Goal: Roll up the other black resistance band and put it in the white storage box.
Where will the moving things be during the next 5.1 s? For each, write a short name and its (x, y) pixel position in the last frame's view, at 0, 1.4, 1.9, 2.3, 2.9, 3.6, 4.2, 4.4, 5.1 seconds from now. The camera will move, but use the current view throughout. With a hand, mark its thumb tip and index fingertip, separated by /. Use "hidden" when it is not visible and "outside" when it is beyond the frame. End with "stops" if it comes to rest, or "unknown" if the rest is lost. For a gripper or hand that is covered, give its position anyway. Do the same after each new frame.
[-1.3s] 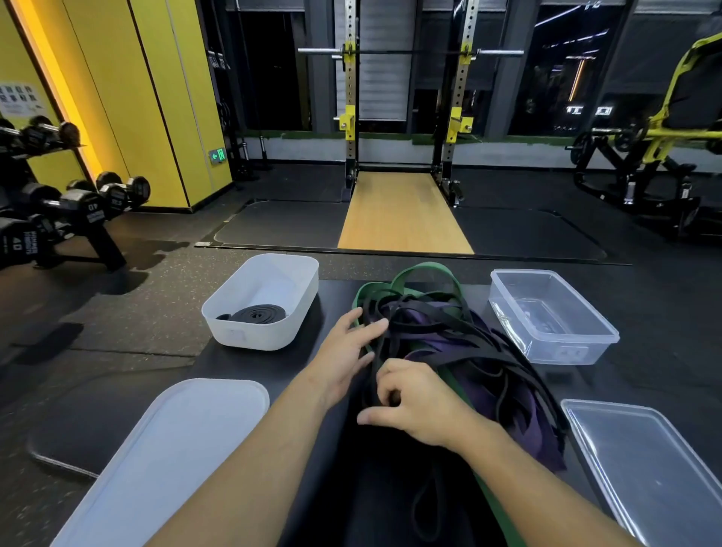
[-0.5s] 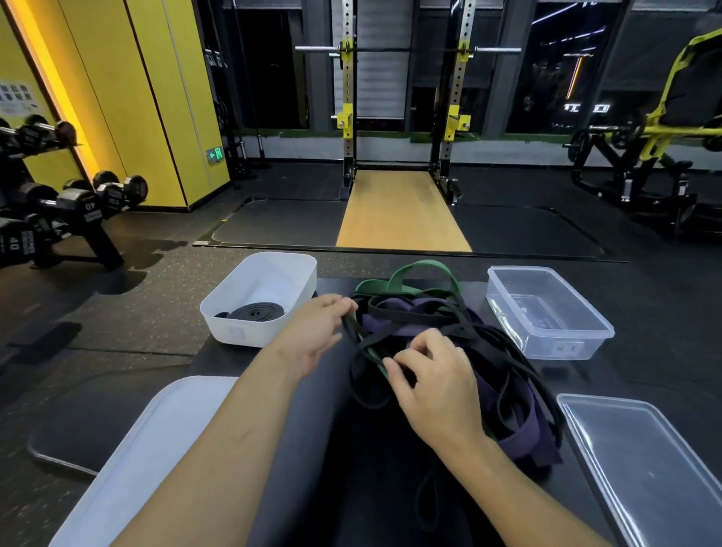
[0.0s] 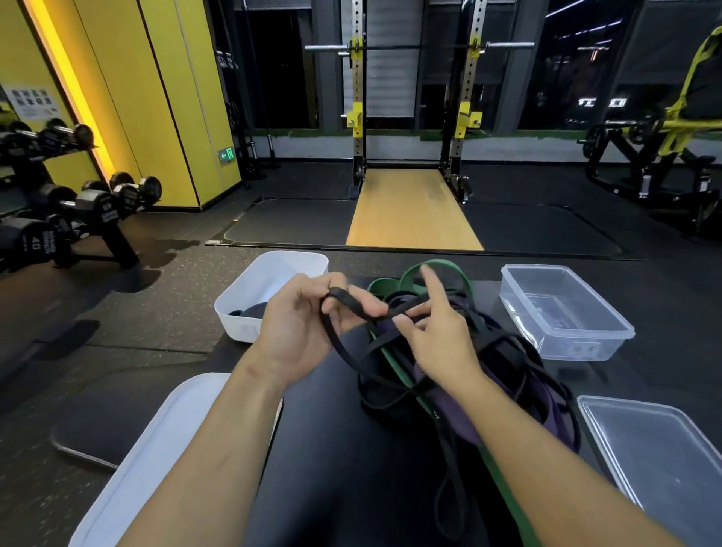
thin black resistance band: (359, 321) (342, 353) (392, 312) (325, 278) (357, 323) (275, 304) (221, 281) (258, 313) (347, 335)
tangled bunch of green, purple and black bands: (491, 367) (491, 367) (491, 367) (491, 367) (491, 367) (491, 367) (477, 356) (486, 369) (483, 365)
left hand: (333, 289)/(331, 309) (339, 294)/(331, 302) (428, 342)/(427, 316) (323, 242)/(326, 254) (373, 342)/(371, 333) (309, 270)/(327, 283) (244, 226)/(267, 238) (276, 246)/(298, 261) (359, 298)/(352, 301)
right hand: (399, 317)/(420, 271) (412, 306)/(409, 336) (386, 274)/(383, 230) (375, 368)/(366, 338) (372, 273)/(373, 243) (365, 386)/(344, 354) (457, 366)/(458, 358) (405, 353)/(403, 332) (350, 418)/(341, 404)

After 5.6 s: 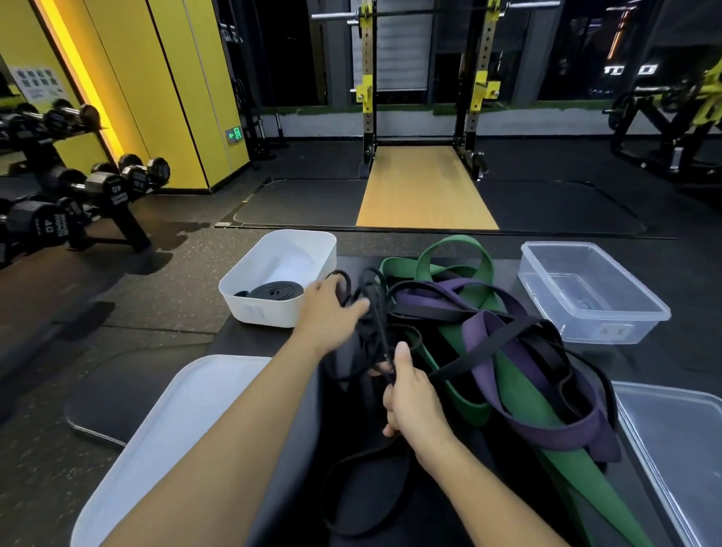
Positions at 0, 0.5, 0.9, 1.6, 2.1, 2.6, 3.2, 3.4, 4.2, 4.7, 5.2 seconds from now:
thin black resistance band: (370, 333) (389, 332) (416, 321) (412, 325) (393, 331) (366, 387) (372, 371) (363, 379) (372, 391) (368, 393) (360, 385)
left hand: (373, 294)/(351, 289) (405, 373)/(378, 317) (443, 356)/(450, 308) (383, 302)/(402, 281) (377, 308)/(374, 319) (368, 379)/(374, 365) (360, 364)/(342, 341) (364, 399)/(365, 396) (362, 452)/(357, 440) (338, 433)/(333, 413) (302, 418)/(311, 409)
right hand: (400, 343)/(373, 369) (438, 351)/(428, 363) (454, 352)/(442, 354) (432, 358)/(432, 348) (414, 347)/(406, 340) (374, 418)/(351, 409) (390, 394)/(381, 397) (388, 395)/(380, 401) (422, 401)/(417, 392) (406, 423)/(411, 401) (427, 390)/(428, 381)

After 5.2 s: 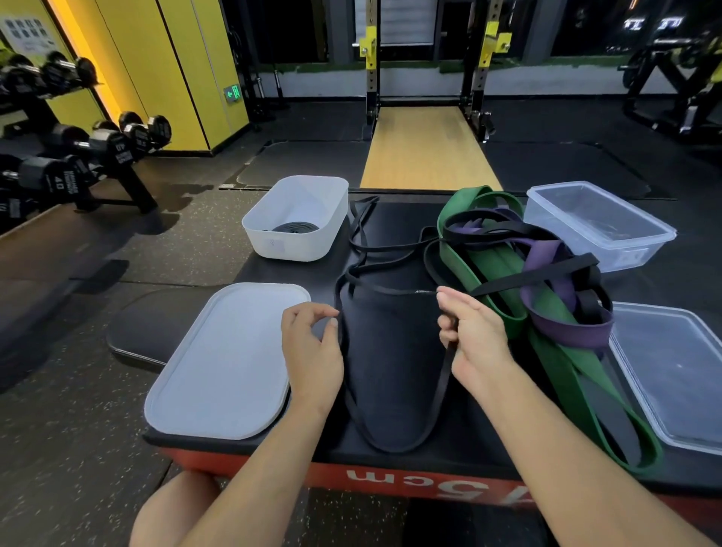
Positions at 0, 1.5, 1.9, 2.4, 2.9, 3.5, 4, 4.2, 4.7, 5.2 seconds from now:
thin black resistance band: (378, 295) (393, 291) (395, 292) (403, 291) (408, 287) (407, 287) (409, 265) (408, 260) (397, 307) (405, 306)
left hand: (328, 323)/(337, 313) (411, 380)/(411, 373) (414, 350)/(412, 349) (402, 329)/(399, 307) (373, 295)/(366, 286) (352, 286)/(343, 280) (374, 263)/(372, 253) (372, 293)/(375, 296) (388, 361)/(398, 356) (403, 379)/(400, 373)
right hand: (436, 301)/(437, 293) (436, 373)/(460, 378) (437, 376)/(439, 373) (462, 397)/(455, 382) (461, 386)/(454, 373) (451, 370)/(449, 360) (432, 337)/(425, 326) (419, 327)/(416, 314) (423, 403)/(398, 374) (419, 390)/(409, 364)

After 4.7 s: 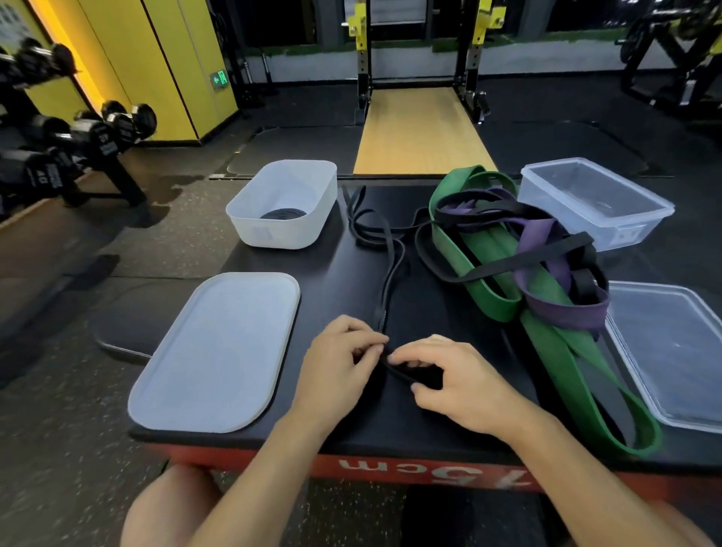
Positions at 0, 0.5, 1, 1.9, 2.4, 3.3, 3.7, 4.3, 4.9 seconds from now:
thin black resistance band: (386, 291) (394, 290) (385, 288) (400, 297) (400, 300) (392, 313) (392, 315) (403, 318) (405, 319)
left hand: (378, 347)/(388, 342) (394, 365)/(390, 359) (386, 358)/(392, 334) (402, 369)/(396, 369) (395, 373)/(404, 365) (396, 371)/(398, 363) (395, 371)/(397, 361) (395, 376)/(403, 364) (401, 375)/(406, 364)
right hand: (414, 388)/(388, 360) (409, 375)/(400, 350) (412, 366)/(400, 349) (411, 363)/(398, 344) (399, 351)/(395, 348) (410, 368)/(401, 373) (399, 386)/(397, 373) (406, 384)/(402, 331) (406, 378)/(410, 368)

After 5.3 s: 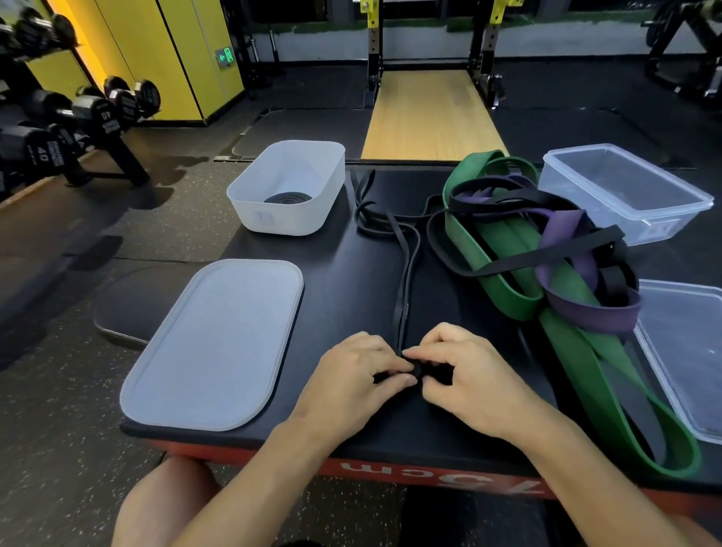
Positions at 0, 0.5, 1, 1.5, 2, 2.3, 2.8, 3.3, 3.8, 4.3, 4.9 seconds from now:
thin black resistance band: (403, 318) (401, 316) (404, 324) (404, 329) (406, 335) (404, 337) (406, 342) stops
left hand: (414, 376)/(415, 364) (402, 361)/(406, 357) (399, 359)/(405, 355) (396, 355)/(405, 352) (395, 357)/(403, 354) (396, 354)/(404, 351) stops
right hand: (418, 374)/(401, 348) (404, 382)/(399, 352) (409, 383)/(410, 335) (403, 380)/(413, 342) (388, 380)/(412, 354) (408, 374)/(403, 335) (391, 384)/(411, 349) (420, 372)/(416, 335) (387, 384)/(415, 350) (406, 374)/(402, 339) (399, 377)/(402, 335)

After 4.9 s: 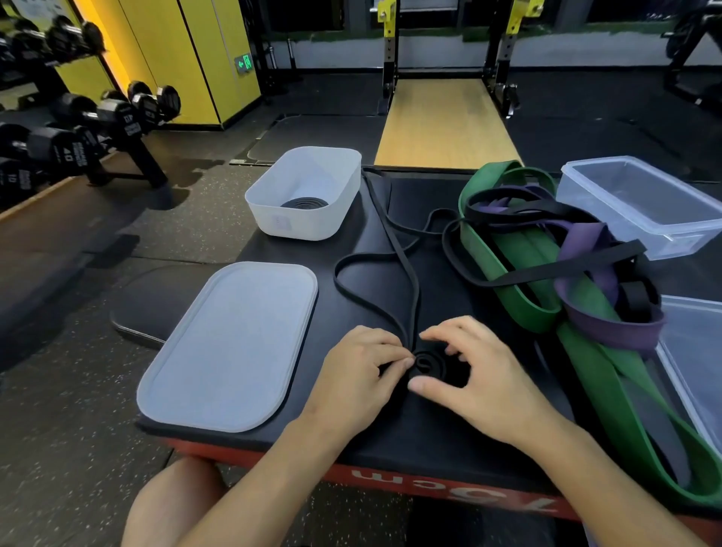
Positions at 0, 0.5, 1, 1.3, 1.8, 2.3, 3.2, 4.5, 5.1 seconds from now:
left hand: (406, 359)/(413, 358) (407, 351)/(415, 339) (386, 342)/(407, 341) (383, 337)/(396, 336) (378, 329)/(393, 326) (382, 330)/(396, 326) (410, 351)/(399, 363) (414, 358)/(423, 352) (429, 376)/(431, 357)
right hand: (413, 386)/(416, 344) (419, 401)/(423, 376) (428, 367)/(430, 378) (426, 362)/(427, 373) (430, 367)/(432, 377) (422, 393)/(421, 378) (420, 392)/(420, 377) (412, 389)/(435, 357) (435, 383)/(428, 334)

